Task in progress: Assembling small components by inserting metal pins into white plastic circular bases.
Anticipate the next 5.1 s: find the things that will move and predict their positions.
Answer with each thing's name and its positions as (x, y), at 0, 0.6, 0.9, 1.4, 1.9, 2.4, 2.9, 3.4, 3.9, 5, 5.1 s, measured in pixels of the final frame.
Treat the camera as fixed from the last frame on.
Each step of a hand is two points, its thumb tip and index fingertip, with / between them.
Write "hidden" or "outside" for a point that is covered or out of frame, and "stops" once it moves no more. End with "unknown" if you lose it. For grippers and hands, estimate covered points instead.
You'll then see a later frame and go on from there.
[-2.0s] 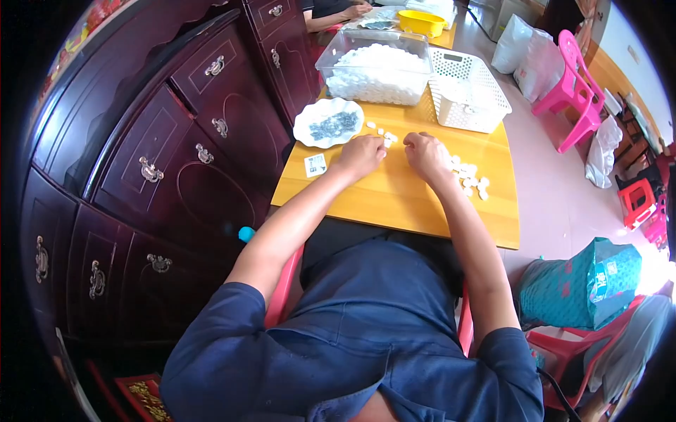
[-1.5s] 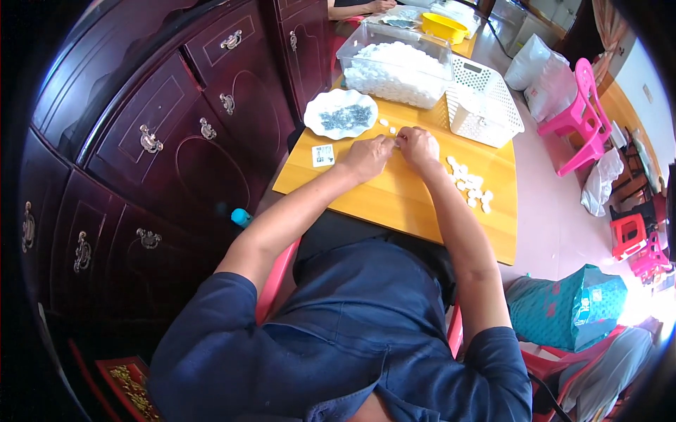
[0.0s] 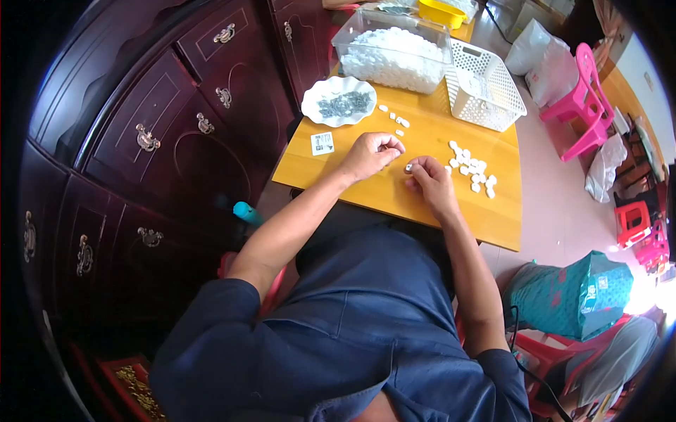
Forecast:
white plastic cap: (406, 123) (406, 123) (406, 123) (406, 123) (406, 123) (405, 122) (404, 120) (399, 156) (400, 157) (407, 161) (407, 162)
left hand: (398, 153)/(401, 153) (402, 160)/(405, 156) (402, 162)/(405, 157) (403, 163)/(405, 156) (390, 132)/(393, 130) (405, 124)/(404, 121) (401, 135)/(400, 130) (398, 160)/(403, 152) (398, 163)/(405, 155) (413, 175)/(411, 156) (412, 175)/(411, 157)
right hand: (414, 165)/(409, 169) (410, 168)/(410, 161) (408, 168)/(412, 164) (407, 168)/(416, 167) (413, 164)/(422, 164) (413, 161)/(421, 162) (415, 162)/(422, 162) (411, 166)/(417, 165) (410, 167)/(415, 166) (414, 162)/(420, 159) (414, 162)/(420, 159)

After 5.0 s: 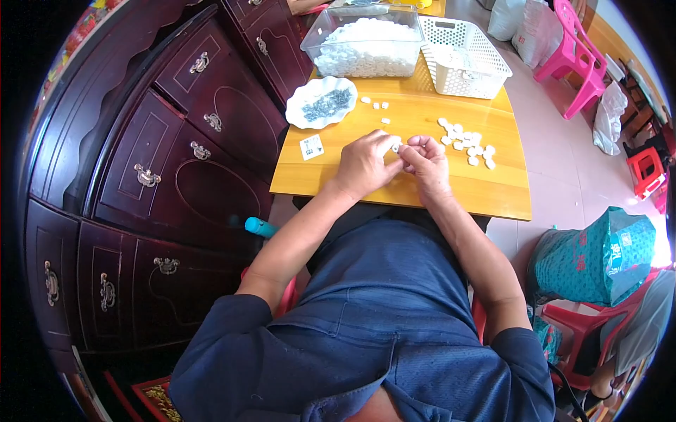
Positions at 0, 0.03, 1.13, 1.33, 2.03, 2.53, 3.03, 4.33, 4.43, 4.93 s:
white plastic base: (400, 150) (401, 150) (395, 149) (397, 152) (397, 152) (395, 155) (395, 152) (394, 154) (393, 155) (425, 142)
white plastic cap: (395, 148) (395, 149) (391, 147) (394, 151) (394, 152) (392, 154) (393, 152) (393, 154) (391, 154) (425, 142)
right hand: (404, 147)/(410, 143) (404, 147)/(410, 143) (395, 145)/(397, 144) (397, 146)/(400, 146) (397, 145)/(400, 146) (396, 147)/(400, 148) (397, 146)/(401, 145) (397, 147)/(400, 148) (395, 149)/(399, 149) (427, 138)/(430, 137)

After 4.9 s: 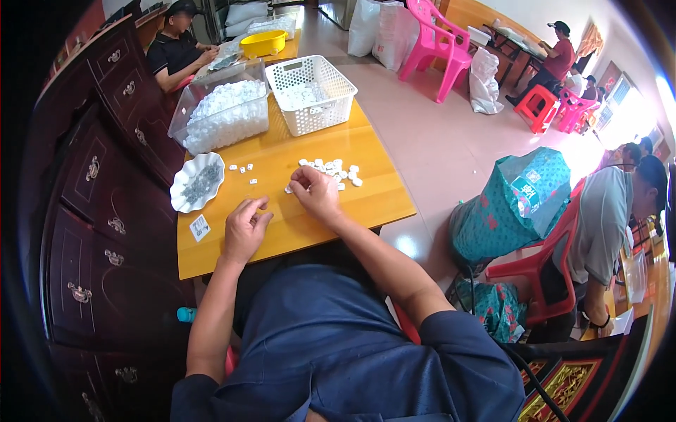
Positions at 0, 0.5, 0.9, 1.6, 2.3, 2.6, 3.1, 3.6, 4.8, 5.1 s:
small white plastic piece: (254, 181) (254, 181) (254, 181) (254, 181) (254, 181) (254, 181) (247, 185) (241, 188) stops
left hand: (268, 215)/(266, 201) (269, 214)/(269, 207) (269, 215)/(269, 208) (223, 191)/(222, 184) (207, 185)/(205, 178) (207, 184)/(207, 182) (205, 178)/(207, 177) (208, 175)/(210, 173) (251, 177)/(250, 172) (218, 169)/(218, 163)
right hand: (292, 183)/(296, 181) (302, 183)/(303, 182) (302, 183)/(303, 182) (275, 206)/(275, 203) (282, 208)/(281, 206) (277, 207)/(275, 204) (255, 176)/(252, 165) (252, 196)/(244, 182) (280, 186)/(277, 176) (280, 187)/(277, 178)

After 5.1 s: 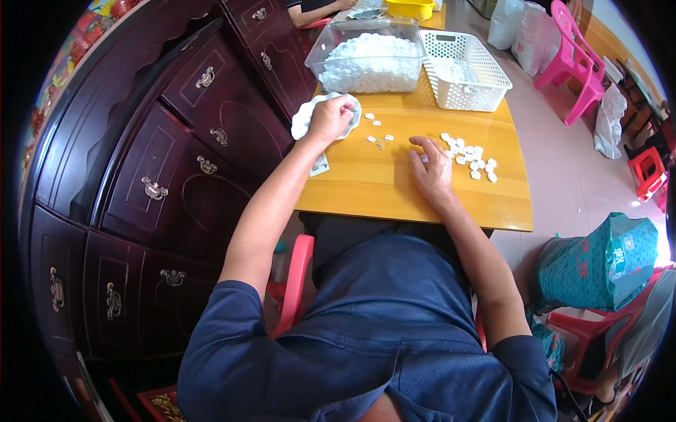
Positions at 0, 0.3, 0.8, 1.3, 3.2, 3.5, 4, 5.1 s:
white plastic base: (389, 137) (389, 137) (389, 137) (389, 137) hidden hidden hidden (411, 173)
small metal pin: hidden hidden hidden hidden (368, 127) (363, 134) (379, 146) (395, 163)
left hand: (351, 112)/(352, 107) (357, 120)/(355, 118) (380, 135)/(380, 135) (387, 135)/(386, 136) (367, 127)/(369, 124) (363, 132)/(362, 132) (377, 142)/(376, 143) (393, 162)/(395, 164)
right hand: (415, 152)/(414, 142) (416, 153)/(414, 143) (417, 153)/(413, 143) (416, 153)/(413, 143) (380, 133)/(382, 129) (382, 133)/(389, 128) (395, 156)/(396, 152) (399, 165)/(396, 172)

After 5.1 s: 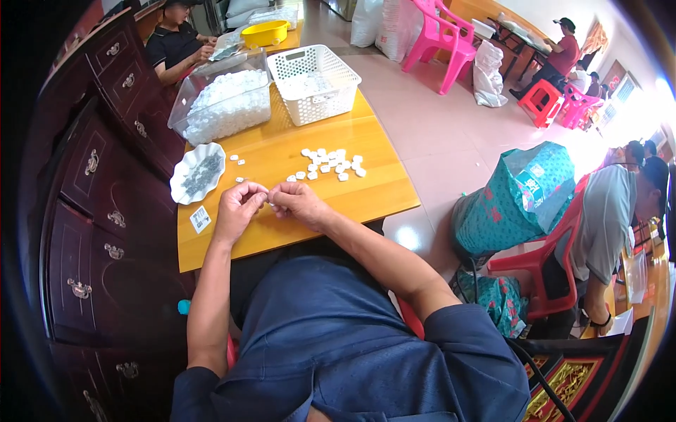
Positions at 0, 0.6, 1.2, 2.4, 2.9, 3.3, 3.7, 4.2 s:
left hand: (263, 195)/(266, 197) (267, 192)/(269, 194) (271, 195)/(271, 198) (267, 191)/(269, 189) (235, 159)/(235, 157) (237, 156)/(236, 159) (251, 160)/(250, 159) (301, 204)/(301, 198)
right hand: (270, 196)/(270, 203) (281, 198)/(280, 190) (281, 201)/(282, 191) (280, 199)/(285, 192) (281, 198)/(286, 190) (281, 197)/(286, 190) (282, 197)/(287, 191) (297, 174)/(300, 170)

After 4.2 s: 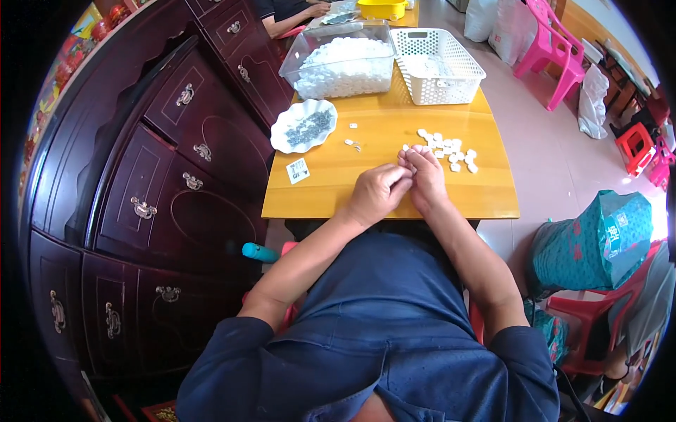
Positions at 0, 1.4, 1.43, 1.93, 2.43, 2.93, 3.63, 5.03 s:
white plastic cap: hidden (364, 159) (364, 159) (355, 154) (352, 150) (356, 154) (366, 162) (371, 168)
left hand: (409, 181)/(410, 176) (367, 163)/(368, 155) (367, 164)/(369, 156) (360, 158)/(364, 152) (350, 154)/(355, 152) (355, 157)/(356, 152) (367, 165)/(369, 159) (371, 170)/(375, 162)
right hand: (409, 150)/(412, 148) (384, 169)/(382, 164) (384, 169)/(382, 165) (386, 166)/(388, 161) (379, 166)/(382, 160) (378, 171)/(383, 166) (386, 173)/(385, 169) (384, 176)/(385, 170)

